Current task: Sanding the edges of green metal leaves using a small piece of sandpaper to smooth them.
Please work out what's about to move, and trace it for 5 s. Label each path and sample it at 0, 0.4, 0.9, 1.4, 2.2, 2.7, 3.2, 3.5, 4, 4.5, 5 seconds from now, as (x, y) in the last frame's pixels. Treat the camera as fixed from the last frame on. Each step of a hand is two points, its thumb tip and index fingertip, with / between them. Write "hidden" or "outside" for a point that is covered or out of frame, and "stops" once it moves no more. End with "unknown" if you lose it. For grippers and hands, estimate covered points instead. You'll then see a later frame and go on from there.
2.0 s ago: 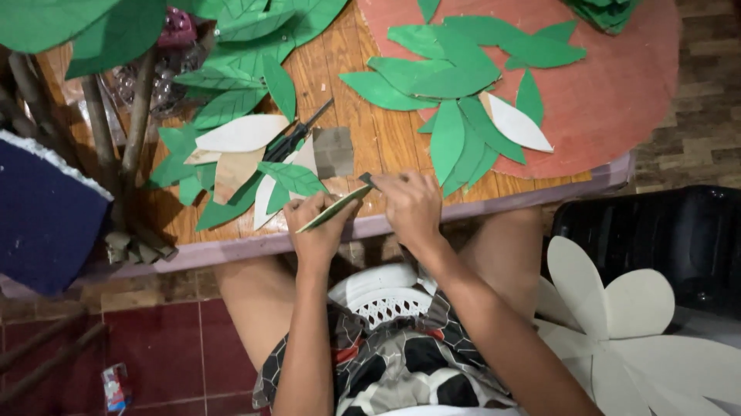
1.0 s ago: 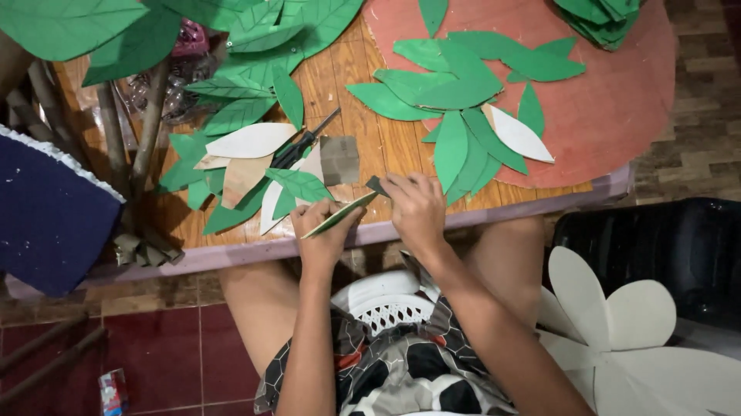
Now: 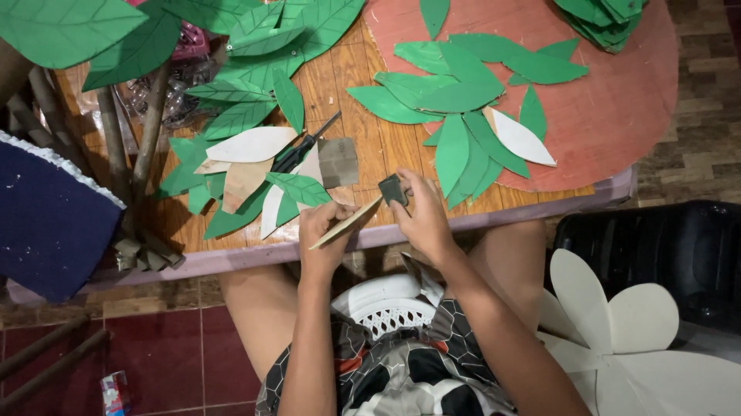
green leaf cutout with tan back: (346, 223) (348, 227) (353, 227) (355, 227) (366, 227) (369, 230) (377, 235) (380, 237) (380, 238) (376, 237) (339, 203)
small dark folded sandpaper: (393, 191) (404, 184) (398, 197) hidden hidden hidden (408, 191) (404, 197) (401, 203) (400, 202) (422, 178)
left hand: (361, 219)/(348, 225) (356, 219)/(348, 227) (358, 223)/(350, 226) (357, 223)/(349, 226) (369, 220)/(365, 225) (367, 220)/(375, 219) (378, 225)/(389, 219) (372, 219)/(392, 218) (367, 217)/(392, 212) (363, 210)/(389, 209) (362, 208)/(354, 195)
right hand: (392, 206)/(398, 173) (399, 190)/(403, 185) (391, 199)/(393, 180) (389, 199)/(375, 201) (392, 189)/(382, 189) (395, 197)/(380, 197) (400, 194)/(393, 188) (395, 199)/(389, 192) (396, 203)/(388, 201) (390, 201)/(383, 197) (427, 176)/(431, 171)

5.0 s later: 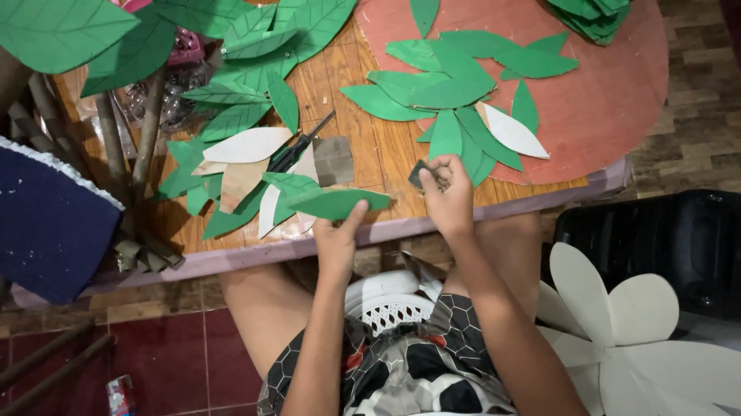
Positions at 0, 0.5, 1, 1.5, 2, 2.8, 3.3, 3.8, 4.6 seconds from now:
green leaf cutout with tan back: (339, 203) (333, 204) (350, 205) (340, 204) (368, 183) (379, 170) (385, 171) (380, 184) (375, 181)
small dark folded sandpaper: (421, 176) (388, 204) (390, 204) (390, 190) (387, 190) (388, 187) (392, 186) (390, 194) (384, 189)
left hand: (362, 208)/(354, 195) (359, 206)/(347, 200) (372, 207)/(366, 203) (363, 207)/(357, 205) (378, 188)/(375, 186) (386, 182)/(379, 187) (392, 184)/(382, 188) (388, 195)/(380, 191) (385, 193)/(380, 194)
right hand: (426, 174)/(430, 169) (388, 205)/(384, 186) (391, 207)/(388, 186) (403, 186)/(400, 163) (389, 197)/(385, 183) (392, 197)/(390, 185) (395, 195)/(390, 182) (388, 201)/(387, 185) (387, 198)/(380, 179)

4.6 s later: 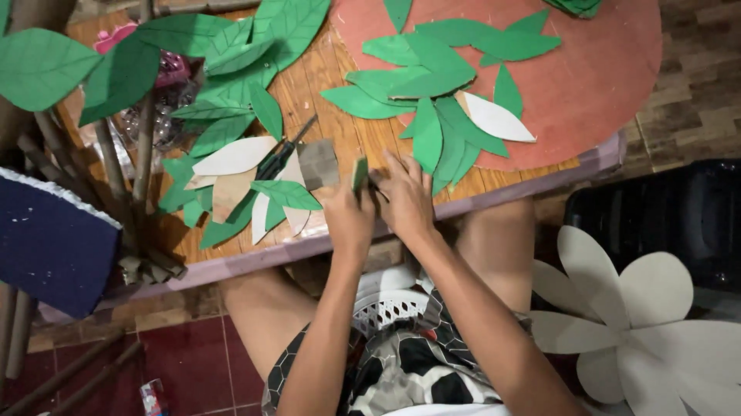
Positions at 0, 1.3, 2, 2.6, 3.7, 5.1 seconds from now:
green leaf cutout with tan back: (360, 177) (331, 198) (321, 200) (319, 202) (310, 204) (369, 189)
small dark folded sandpaper: (374, 184) (372, 172) (376, 182) (373, 182) (371, 184) (416, 166)
left hand: (372, 187)/(366, 189) (341, 196)/(340, 197) (342, 197)/(330, 194) (341, 199)/(329, 197) (333, 197)/(320, 195) (363, 201)/(371, 182)
right hand: (379, 193)/(369, 175) (372, 199)/(362, 175) (380, 175)/(382, 178) (379, 184)/(373, 179) (373, 189)/(368, 176) (408, 168)/(410, 160)

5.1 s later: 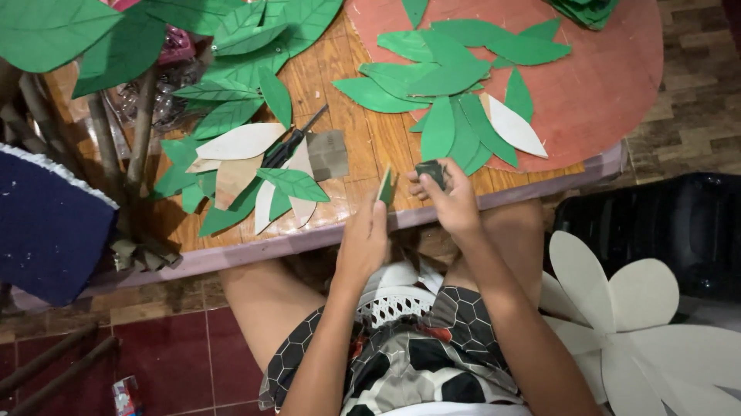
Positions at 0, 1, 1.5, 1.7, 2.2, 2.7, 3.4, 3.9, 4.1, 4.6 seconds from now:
green leaf cutout with tan back: (384, 194) (395, 212) (388, 214) (392, 215) (392, 203) (391, 201) (389, 204) (381, 212) (386, 208) (381, 195)
small dark folded sandpaper: (431, 174) (420, 178) (396, 189) (401, 191) (426, 169) (419, 172) (397, 177) (380, 186) (384, 177) (417, 164)
left hand: (380, 205)/(386, 187) (395, 213)/(392, 235) (380, 205)/(386, 221) (385, 206)/(386, 217) (383, 204)/(382, 209) (380, 206)/(387, 210) (378, 202)/(384, 212) (364, 201)/(392, 228) (367, 202)/(393, 228) (373, 204)/(379, 209)
right hand: (422, 175)/(424, 168) (411, 181)/(415, 169) (398, 205)/(395, 190) (402, 203)/(396, 183) (430, 173)/(426, 166) (418, 179)/(425, 152) (414, 180)/(393, 171) (406, 188)/(377, 186) (410, 180)/(379, 173) (430, 173)/(414, 157)

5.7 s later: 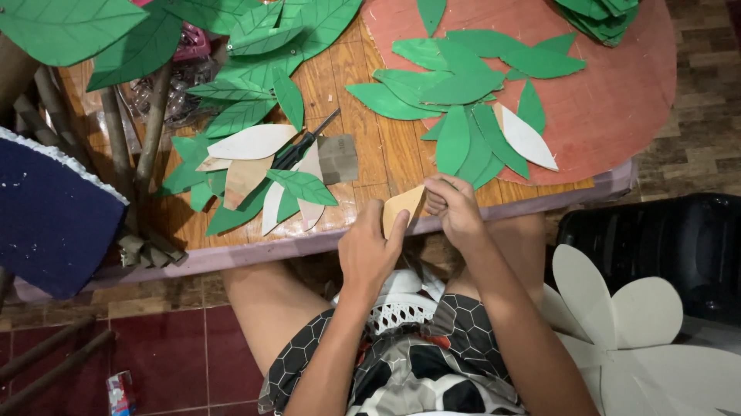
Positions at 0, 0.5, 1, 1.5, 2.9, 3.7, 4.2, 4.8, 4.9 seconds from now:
green leaf cutout with tan back: (399, 211) (400, 209) (397, 210) (397, 212) (375, 202) (403, 231) (402, 219) stops
small dark folded sandpaper: hidden (440, 210) (442, 190) (431, 192) (440, 189) (435, 197) (422, 204) (432, 179) (423, 185)
left hand: (407, 213)/(385, 217) (407, 211)/(386, 215) (406, 211)/(381, 215) (403, 212)/(378, 217) (380, 201)/(370, 206) (402, 216)/(409, 238) (394, 209)/(406, 231) stops
right hand: (428, 179)/(435, 191) (425, 179)/(442, 199) (419, 190)/(422, 189) (421, 192)/(423, 191) (421, 191)/(440, 170) (419, 204)/(428, 200) (410, 219)/(416, 189) (420, 197)/(438, 159) (414, 201)/(424, 157)

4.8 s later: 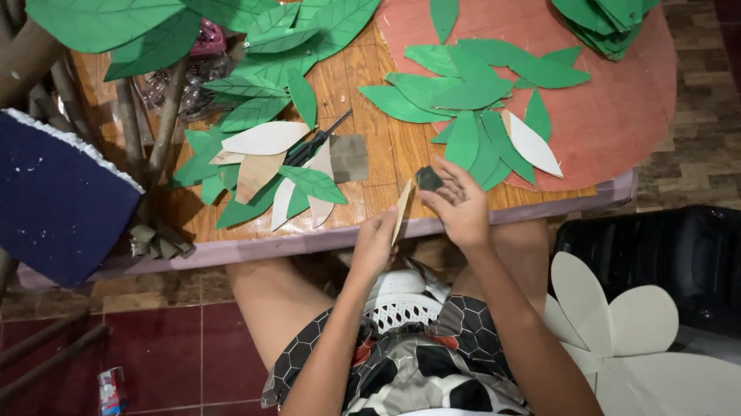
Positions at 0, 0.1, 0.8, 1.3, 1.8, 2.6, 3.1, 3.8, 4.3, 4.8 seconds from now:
green leaf cutout with tan back: (402, 213) (400, 215) (389, 211) (393, 211) (386, 210) (392, 213) (380, 210) (371, 214) (379, 219) (380, 226)
small dark folded sandpaper: (430, 179) (421, 184) (394, 194) (401, 176) (384, 205) (401, 180) (391, 196) (384, 204) (401, 185) (387, 213)
left hand: (392, 210)/(400, 230) (393, 210)/(400, 228) (384, 206)/(389, 229) (387, 206)/(393, 230) (377, 208)/(385, 229) (385, 211)/(393, 223) (377, 204)/(386, 226) (369, 209)/(379, 231) (375, 210)/(386, 233) (377, 211)/(382, 234)
right hand: (417, 196)/(436, 160) (412, 200)/(422, 157) (400, 207)/(388, 201) (410, 185)/(399, 180) (396, 211)/(382, 208) (406, 190)/(402, 185) (400, 201)/(393, 198) (387, 210)/(383, 206) (404, 193)/(396, 188) (399, 214)/(388, 214)

